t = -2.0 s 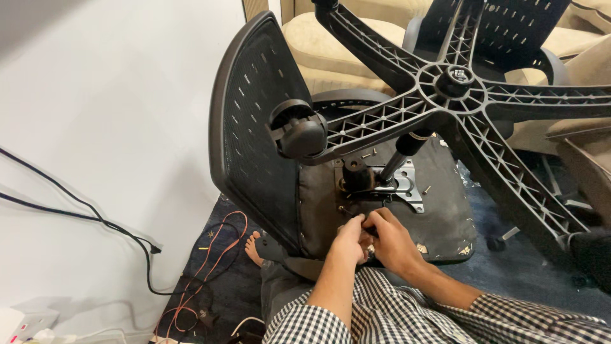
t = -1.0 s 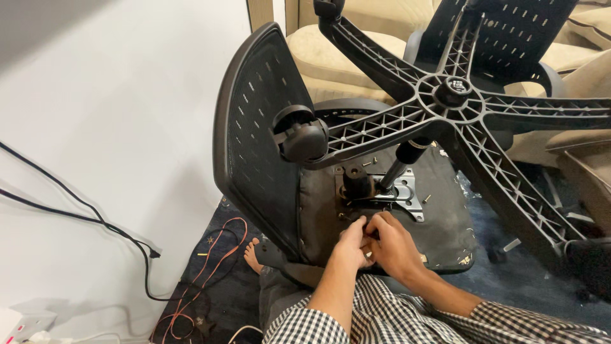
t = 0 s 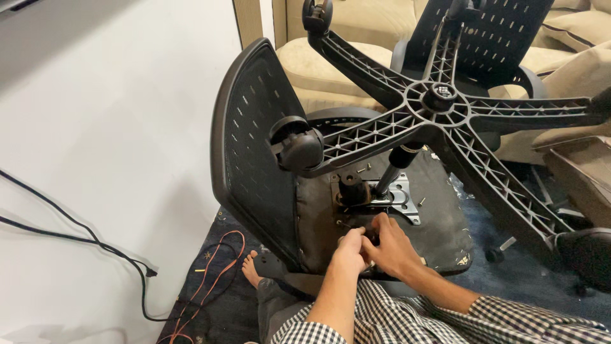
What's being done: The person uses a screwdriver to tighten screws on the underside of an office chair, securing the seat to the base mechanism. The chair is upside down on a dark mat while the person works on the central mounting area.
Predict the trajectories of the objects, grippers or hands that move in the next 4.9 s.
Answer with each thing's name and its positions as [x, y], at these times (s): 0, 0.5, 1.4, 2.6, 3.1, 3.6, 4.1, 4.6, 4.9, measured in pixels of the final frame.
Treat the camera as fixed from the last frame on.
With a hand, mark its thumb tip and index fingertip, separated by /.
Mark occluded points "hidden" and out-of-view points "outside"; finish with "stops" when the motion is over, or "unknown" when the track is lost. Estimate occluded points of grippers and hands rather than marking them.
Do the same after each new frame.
right hand: [365, 239]/[377, 223] [361, 237]/[367, 222] [363, 240]/[368, 223] [365, 241]/[372, 225] [362, 244]/[364, 230] [359, 241]/[364, 227] [361, 237]/[376, 220] [363, 250]/[369, 232] [361, 249]/[363, 226]

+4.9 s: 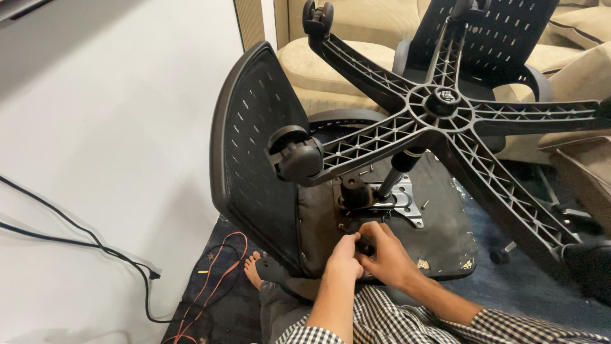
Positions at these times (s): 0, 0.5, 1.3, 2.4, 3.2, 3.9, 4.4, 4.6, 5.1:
right hand: [362, 256]/[363, 232] [360, 249]/[373, 235] [362, 245]/[370, 225] [366, 243]/[370, 227] [360, 245]/[370, 235] [361, 244]/[371, 230] [364, 244]/[368, 229] [363, 239]/[376, 224] [359, 249]/[363, 231]

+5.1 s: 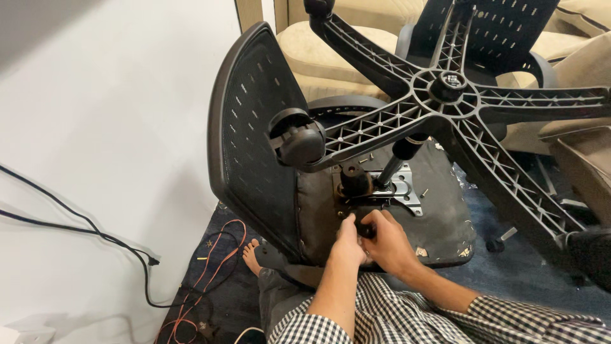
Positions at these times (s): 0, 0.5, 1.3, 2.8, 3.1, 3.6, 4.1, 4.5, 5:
right hand: [361, 239]/[366, 222] [364, 241]/[365, 228] [366, 243]/[364, 228] [364, 238]/[369, 226] [368, 238]/[372, 221] [362, 240]/[366, 223] [363, 235]/[369, 221] [368, 242]/[366, 226] [366, 229]/[378, 214]

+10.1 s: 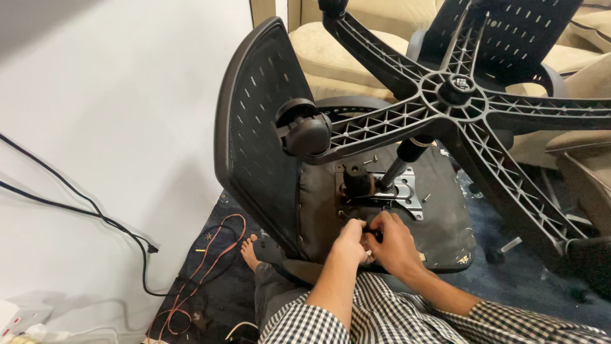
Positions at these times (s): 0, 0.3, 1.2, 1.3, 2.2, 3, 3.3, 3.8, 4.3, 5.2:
right hand: [370, 236]/[377, 225] [373, 229]/[384, 221] [371, 234]/[380, 222] [369, 241]/[372, 228] [372, 240]/[371, 224] [372, 239]/[372, 227] [366, 234]/[379, 221] [375, 236]/[376, 219] [372, 235]/[371, 223] [374, 228]/[385, 215]

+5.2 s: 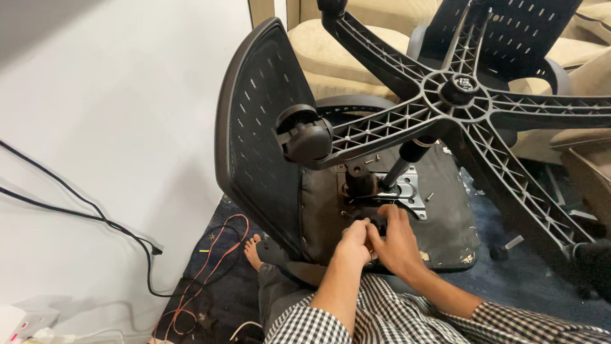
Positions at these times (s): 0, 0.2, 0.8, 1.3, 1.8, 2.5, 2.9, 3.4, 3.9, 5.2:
black-handled screwdriver: [370, 223] [368, 226] [369, 224] [368, 227] [349, 222] [361, 219] [361, 220] [360, 220] [364, 218] [355, 222]
right hand: [374, 228]/[385, 214] [372, 236]/[373, 227] [375, 231]/[382, 221] [375, 239]/[373, 230] [367, 247]/[371, 227] [364, 231]/[372, 220] [364, 233]/[371, 222] [363, 230]/[370, 222] [365, 228]/[367, 214] [362, 241]/[369, 225]

